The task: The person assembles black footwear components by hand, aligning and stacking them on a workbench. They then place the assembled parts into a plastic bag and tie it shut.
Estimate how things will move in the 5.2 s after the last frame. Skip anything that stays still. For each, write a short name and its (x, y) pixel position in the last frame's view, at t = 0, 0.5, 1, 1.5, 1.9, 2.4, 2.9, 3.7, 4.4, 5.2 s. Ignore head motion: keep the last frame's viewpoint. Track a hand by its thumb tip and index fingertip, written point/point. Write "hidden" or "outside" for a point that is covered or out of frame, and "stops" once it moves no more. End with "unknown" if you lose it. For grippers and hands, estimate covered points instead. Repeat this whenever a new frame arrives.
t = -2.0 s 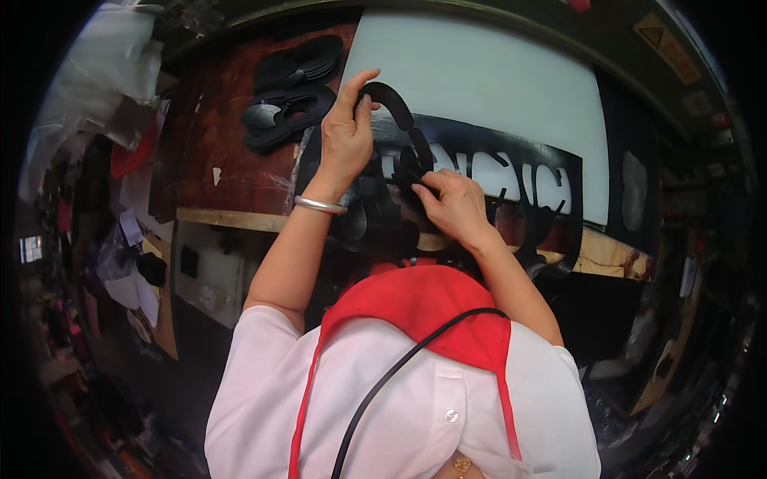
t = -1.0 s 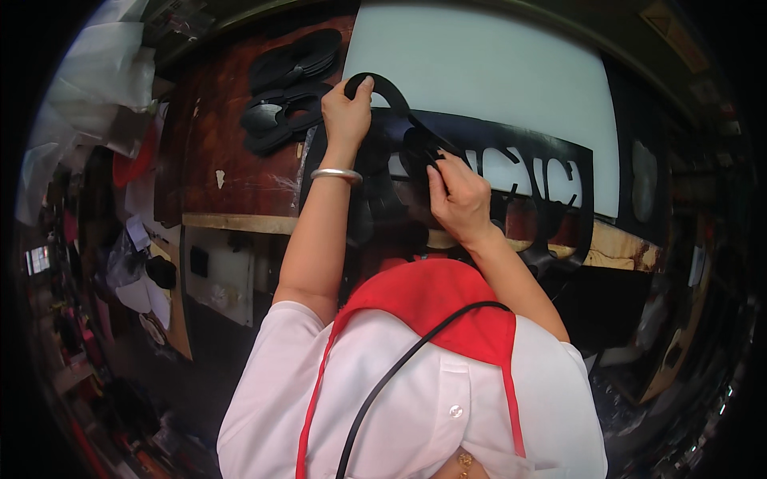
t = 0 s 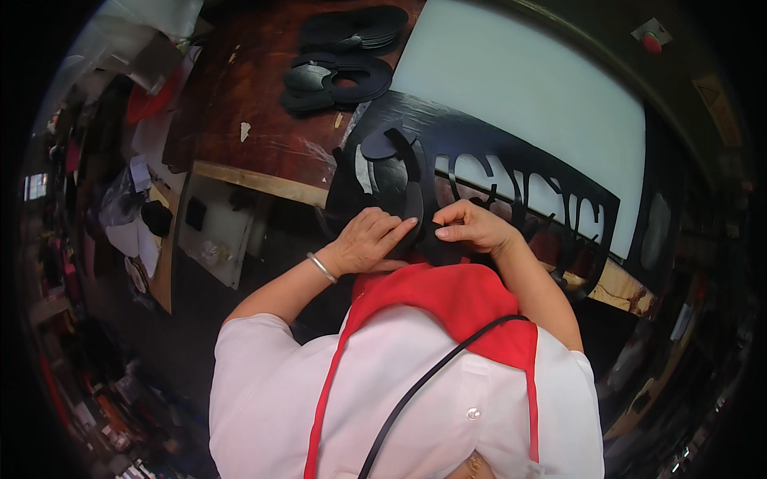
black sheet with cut-out holes: (485, 180) (494, 181) (474, 171) (468, 174) (460, 168) (421, 156) (421, 156) (468, 191) (462, 260) (427, 410)
curved black shoe piece: (407, 180) (399, 158) outside hidden hidden hidden hidden hidden hidden hidden
left hand: (406, 251)/(418, 223) (381, 132)/(384, 139) outside (258, 21)/(252, 10) (362, 66)/(353, 49) (295, 72)/(297, 73) (307, 105)/(301, 86) (292, 71)/(283, 69) (375, 195)/(368, 164) (425, 438)/(447, 423)
right hand: (438, 235)/(433, 240) (418, 224)/(420, 214) (403, 196)/(399, 182) (526, 185)/(519, 193) (514, 148)/(509, 157) (376, 37)/(365, 46) (557, 140)/(560, 133) (587, 261)/(600, 260) (566, 323)/(577, 325) outside

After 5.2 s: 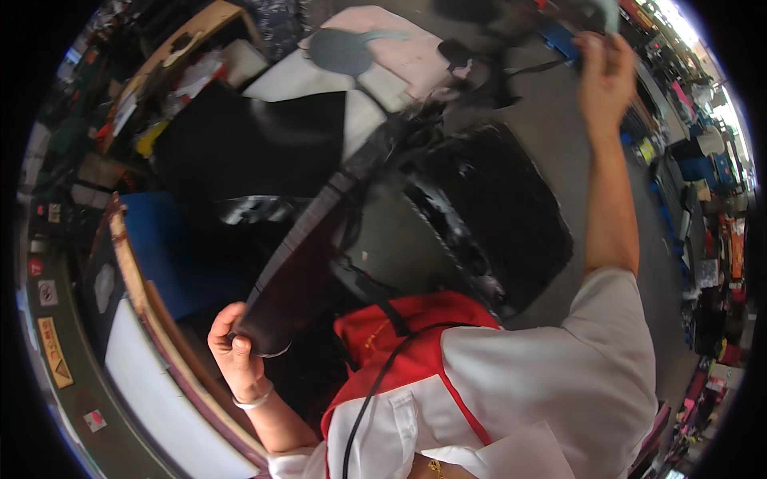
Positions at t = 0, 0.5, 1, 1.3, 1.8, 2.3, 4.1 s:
black sheet with cut-out holes: (378, 162) (501, 204) stops
large black sheet: (252, 146) (252, 146) (252, 146) (252, 146) (255, 142) (297, 118) (169, 397)
left hand: (241, 343)/(241, 302) (524, 318)/(519, 310) (377, 227)/(380, 232) (309, 207)/(304, 216) (287, 186)/(299, 193) (311, 95)/(305, 85) (197, 407)/(191, 422)
right hand: (590, 44)/(600, 34) (531, 356)/(533, 350) (517, 270)/(513, 271) (477, 246)/(476, 246) (439, 192)/(440, 193) (407, 147)/(401, 152) (127, 276)/(112, 267)

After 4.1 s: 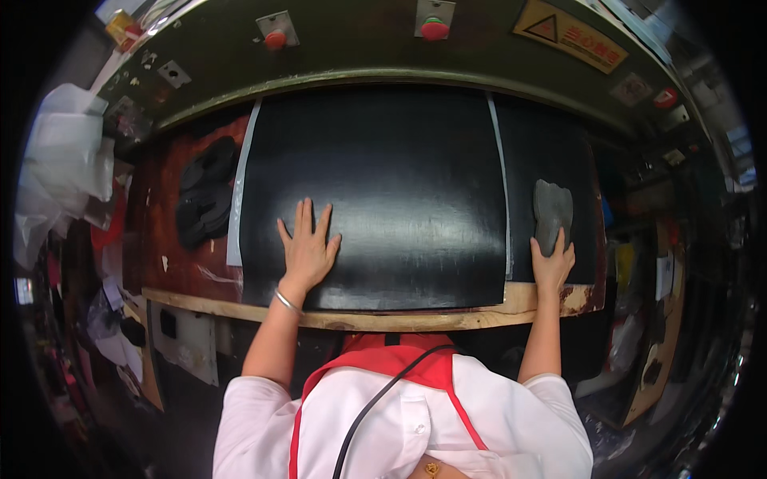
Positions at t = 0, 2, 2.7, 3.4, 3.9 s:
large black sheet: (374, 198) (327, 133) (327, 133) (339, 146) (351, 151)
grey cutting die: (552, 216) hidden (305, 131) (340, 135) (340, 86)
white cutting board: (243, 192) (243, 192) (278, 174) (340, 221) (340, 221)
sliding wooden press table: (383, 314) (321, 178) (289, 212) (305, 243) (331, 176)
left hand: (337, 235)/(328, 205) (275, 169)/(275, 165) (279, 195)/(275, 188) (269, 195)/(265, 172) (271, 164)/(272, 153)
right hand: (535, 239)/(561, 227) (448, 85)/(451, 85) (349, 149)/(358, 126) (346, 176)/(357, 130) (418, 38)/(434, 52)

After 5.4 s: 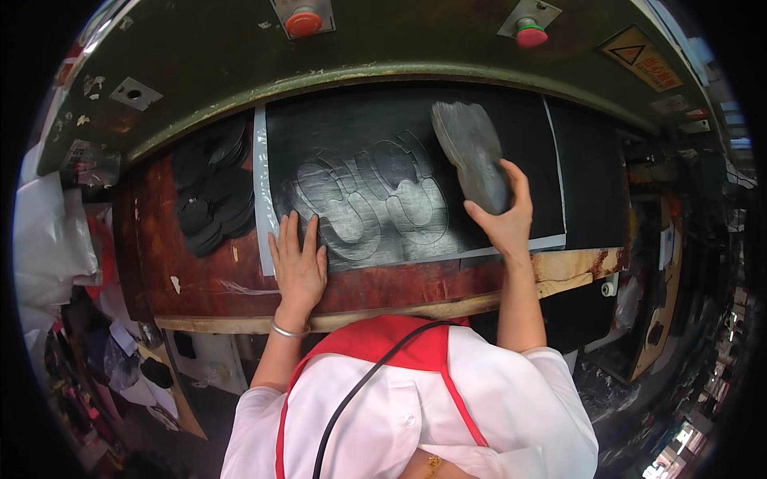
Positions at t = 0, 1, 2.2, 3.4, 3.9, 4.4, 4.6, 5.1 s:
large black sheet: (413, 171) (413, 171) (413, 171) (468, 241) (457, 225) (450, 236) (441, 220) (426, 229)
grey cutting die: (471, 156) (468, 79) (465, 144) (599, 255) stops
curved black shoe piece: hidden hidden (416, 182) (476, 239) (392, 168) hidden hidden hidden
curved black shoe piece: (407, 192) (407, 192) (407, 192) (407, 192) (407, 192) (432, 245) (391, 234) (189, 207)
curved black shoe piece: (337, 210) (337, 210) (337, 210) (337, 210) (337, 210) (337, 210) (343, 219) (358, 242)
sliding wooden press table: (389, 290) (384, 206) (393, 270) (393, 303) stops
left hand: (319, 246)/(314, 216) (317, 182)/(316, 166) (350, 246)/(351, 237) (490, 295)/(500, 277) (338, 146)/(351, 178) (449, 300)/(454, 283) (388, 236)/(397, 252) (116, 253)/(152, 261)
right hand: (464, 205)/(495, 163) (486, 47)/(511, 55) (450, 189)/(481, 152) (507, 294)/(500, 283) (516, 268)/(491, 255) (467, 306)/(454, 287) (471, 284)/(450, 263) (463, 295)/(446, 297)

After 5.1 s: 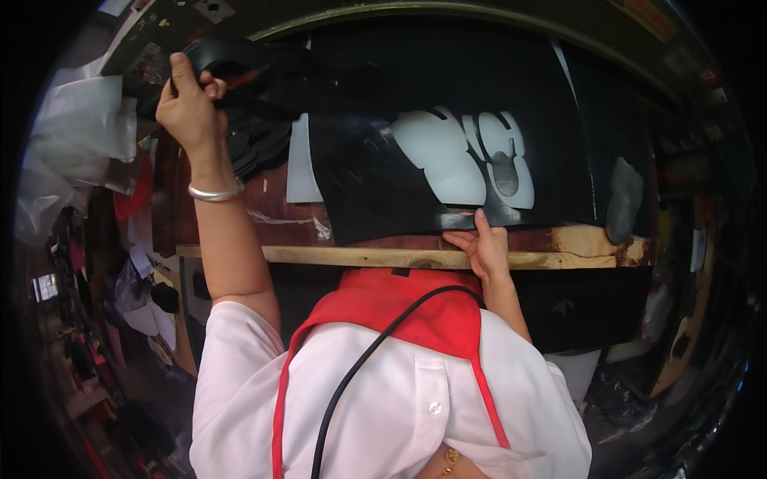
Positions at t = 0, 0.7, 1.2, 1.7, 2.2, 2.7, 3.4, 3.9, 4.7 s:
large black sheet: (443, 132) (443, 125) (442, 113) (439, 104) (440, 110) (521, 307) (513, 474) (625, 350) hidden
curved black shoe piece: (381, 172) (389, 168) (319, 118) (199, 130) hidden hidden hidden hidden hidden
left hand: (184, 52)/(203, 73) (408, 201)/(405, 167) (278, 114)/(289, 124) (227, 108)/(212, 99) (300, 153)/(277, 124) (349, 266)/(367, 257) (477, 385)/(477, 379) (608, 301)/(614, 287) (327, 349)/(329, 344)
right hand: (479, 207)/(461, 211) (447, 210)/(429, 197) (456, 193)/(425, 186) (483, 215)/(461, 211) (646, 296)/(609, 278) outside outside (677, 376)/(677, 364) (402, 306)/(407, 300)

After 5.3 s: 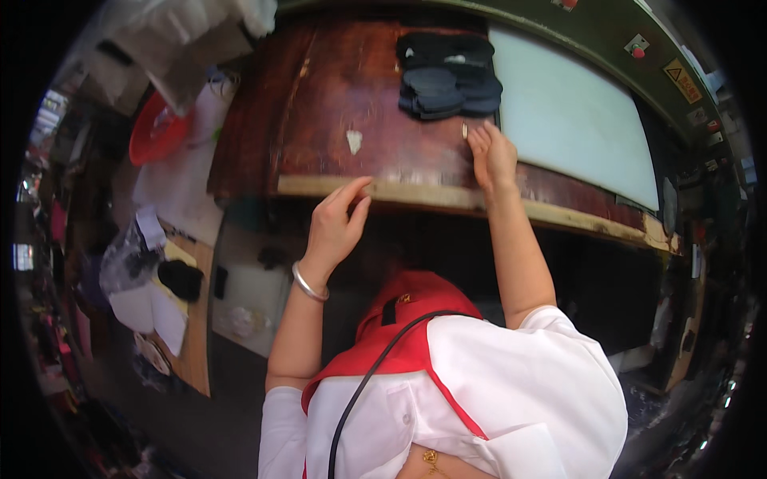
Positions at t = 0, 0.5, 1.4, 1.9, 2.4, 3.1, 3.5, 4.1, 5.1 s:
stack of black shoe pieces: (449, 93) (460, 97) (429, 98) (399, 128) (355, 68) (176, 282) (186, 283) hidden hidden
stack of black shoe pieces: (445, 51) (445, 51) (445, 51) (445, 51) (445, 51) (445, 51) (445, 51) (441, 60) (425, 70)
left hand: (367, 201)/(369, 182) (441, 96)/(441, 78) (422, 135)/(422, 86) (401, 145)/(375, 104) (334, 104)/(309, 87) (163, 288)/(180, 285) (166, 294)/(172, 300) (249, 109)/(250, 99) (409, 22)/(410, 17)
right hand: (486, 123)/(483, 124) (487, 117)/(481, 117) (431, 127)/(465, 88) (398, 144)/(421, 100) (363, 87)/(370, 81) (181, 278)/(187, 268) (206, 245)/(210, 239) (469, 47)/(481, 44) (460, 53)/(470, 51)

